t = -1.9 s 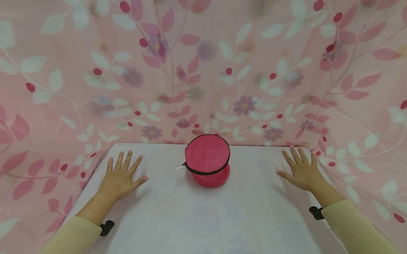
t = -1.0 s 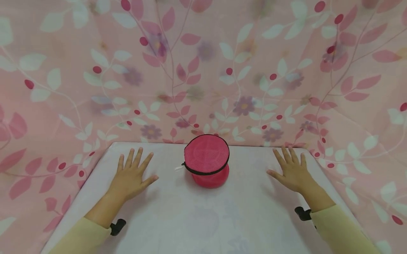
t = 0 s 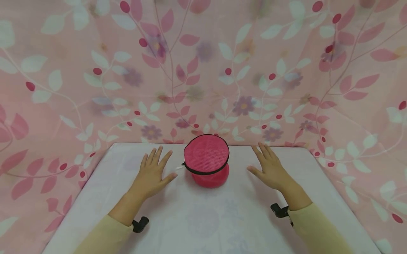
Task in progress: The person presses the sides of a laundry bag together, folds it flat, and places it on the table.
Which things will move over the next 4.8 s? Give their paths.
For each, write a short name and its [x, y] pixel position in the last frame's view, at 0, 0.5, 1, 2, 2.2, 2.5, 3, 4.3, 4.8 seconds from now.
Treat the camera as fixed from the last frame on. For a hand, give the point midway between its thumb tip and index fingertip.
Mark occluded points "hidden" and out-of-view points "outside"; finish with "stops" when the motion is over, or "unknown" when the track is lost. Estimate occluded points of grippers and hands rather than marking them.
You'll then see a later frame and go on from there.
right hand: [249, 157] [238, 156] [228, 155] [219, 151] [217, 152] [217, 152] [217, 152] stops

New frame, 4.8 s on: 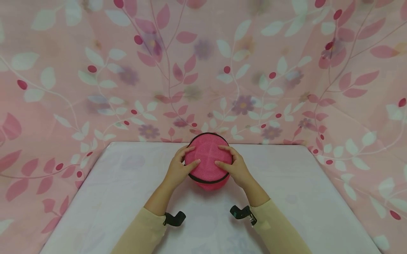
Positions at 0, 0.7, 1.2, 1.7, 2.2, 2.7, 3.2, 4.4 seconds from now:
right hand: [215, 154] [219, 154] [223, 151] [223, 148] [220, 149] [219, 151] [221, 151] [223, 149]

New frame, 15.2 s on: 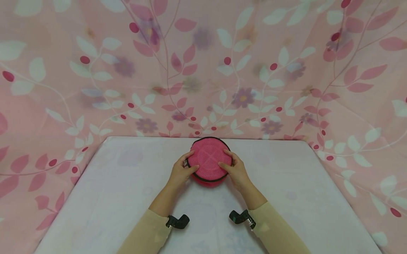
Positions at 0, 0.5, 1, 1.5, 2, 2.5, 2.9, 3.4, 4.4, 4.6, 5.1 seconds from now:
left hand: [195, 159] [195, 158] [195, 157] [195, 157] [199, 158] [205, 162] [206, 165] [205, 166] [204, 168] stops
right hand: [220, 157] [220, 157] [219, 157] [216, 157] [212, 159] [212, 161] [211, 163] [211, 163] [210, 167] [210, 167] unknown

